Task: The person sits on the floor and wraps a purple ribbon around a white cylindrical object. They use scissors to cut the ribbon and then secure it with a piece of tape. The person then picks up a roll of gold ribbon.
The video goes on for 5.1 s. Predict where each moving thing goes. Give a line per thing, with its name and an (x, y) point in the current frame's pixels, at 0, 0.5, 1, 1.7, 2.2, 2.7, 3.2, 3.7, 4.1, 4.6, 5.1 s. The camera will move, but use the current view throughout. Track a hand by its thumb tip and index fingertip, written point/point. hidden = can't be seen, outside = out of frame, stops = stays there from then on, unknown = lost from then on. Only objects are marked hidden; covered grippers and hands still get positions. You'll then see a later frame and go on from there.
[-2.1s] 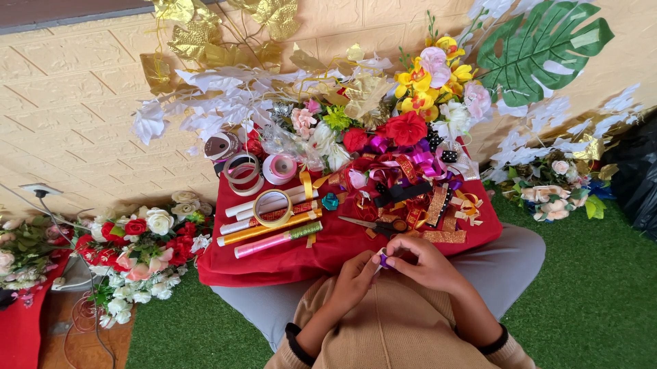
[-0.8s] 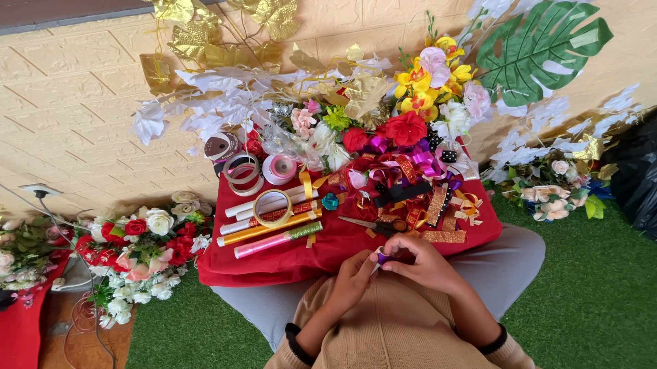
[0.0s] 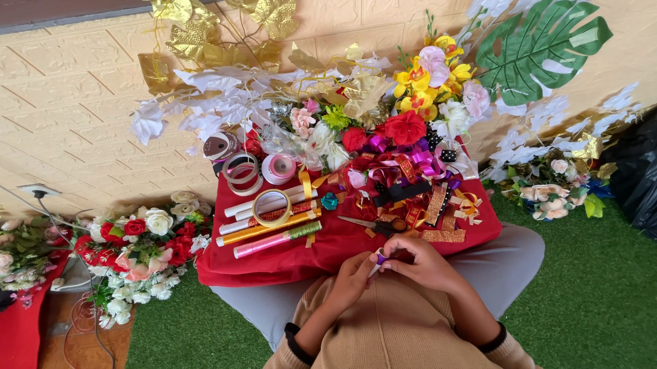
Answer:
white tube: (375, 268) (375, 268) (374, 268) (374, 268) (374, 268) (373, 269) (376, 267) (374, 266) (327, 257) (302, 278) (290, 277)
purple ribbon strip: (382, 260) (382, 260) (382, 261) (382, 261) (382, 261) (380, 261) (382, 262) (380, 260) (360, 259) (344, 258) (347, 250)
left hand: (375, 255)/(380, 271) (375, 255)/(381, 273) (374, 254)/(379, 272) (374, 254)/(382, 272) (374, 254)/(383, 270) (372, 255)/(382, 273) (377, 255)/(382, 273) (373, 253)/(378, 272) (322, 242)/(331, 266) (293, 243)/(311, 260) (270, 240)/(290, 267)
right hand: (384, 263)/(384, 259) (385, 262)/(384, 259) (385, 263)/(383, 259) (384, 261)/(386, 261) (383, 260)/(385, 260) (385, 260)/(385, 260) (385, 259)/(384, 261) (385, 258)/(379, 254) (383, 268)/(373, 261) (380, 267)/(380, 271) (412, 257)/(409, 253)

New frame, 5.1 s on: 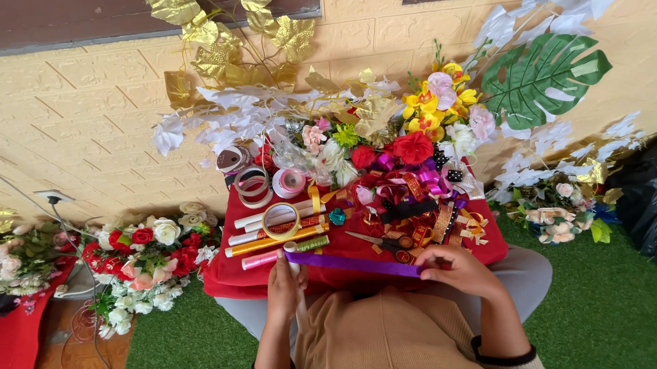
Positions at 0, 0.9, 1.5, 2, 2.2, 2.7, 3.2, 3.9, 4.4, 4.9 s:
white tube: (299, 290) (301, 288) (279, 253) (345, 251) (353, 255) (356, 265) (358, 266) (366, 238) (381, 201) (376, 199)
purple ribbon strip: (355, 264) (360, 236) (338, 249) (357, 247) (345, 252) (345, 253) (344, 253) (383, 237) (379, 219) (377, 220)
left hand: (280, 252)/(298, 280) (278, 250)/(302, 268) (270, 250)/(277, 270) (336, 248)/(348, 264) (344, 251)/(359, 259) (349, 254)/(360, 268) (353, 255)/(365, 266) (342, 250)/(342, 240) (274, 248)/(267, 239) (284, 243)/(277, 234)
right hand: (420, 274)/(416, 270) (432, 217)/(436, 227) (402, 240)/(403, 242) (357, 256)/(354, 236) (352, 257)/(353, 238) (359, 255)/(357, 248) (361, 257)/(361, 253) (388, 228)/(389, 225) (418, 198)/(421, 195) (412, 197)/(416, 195)

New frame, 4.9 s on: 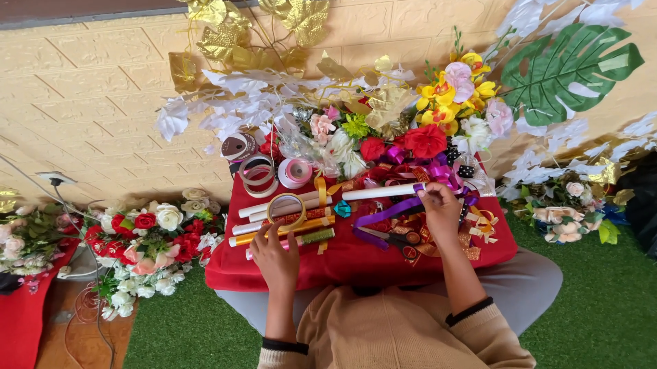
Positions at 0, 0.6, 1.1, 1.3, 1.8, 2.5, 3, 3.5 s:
white tube: (383, 192) (376, 192) (373, 200) stops
yellowish tape roll: (285, 211) (284, 211) (283, 212) (276, 213) (336, 226) (355, 240) (361, 245) (364, 245)
left hand: (288, 234)/(281, 225) (286, 235)/(283, 224) (284, 234)/(281, 228) (280, 231)/(278, 229) (335, 248)/(334, 240) (357, 255)/(353, 247) (365, 244)/(360, 243) (366, 245)/(363, 230)
right hand: (420, 192)/(425, 189) (413, 194)/(418, 192) (411, 196)/(420, 189) (416, 193)/(422, 188) (380, 232)/(376, 217) (372, 235)/(372, 235) (375, 237)/(375, 240) (375, 237)/(374, 241)

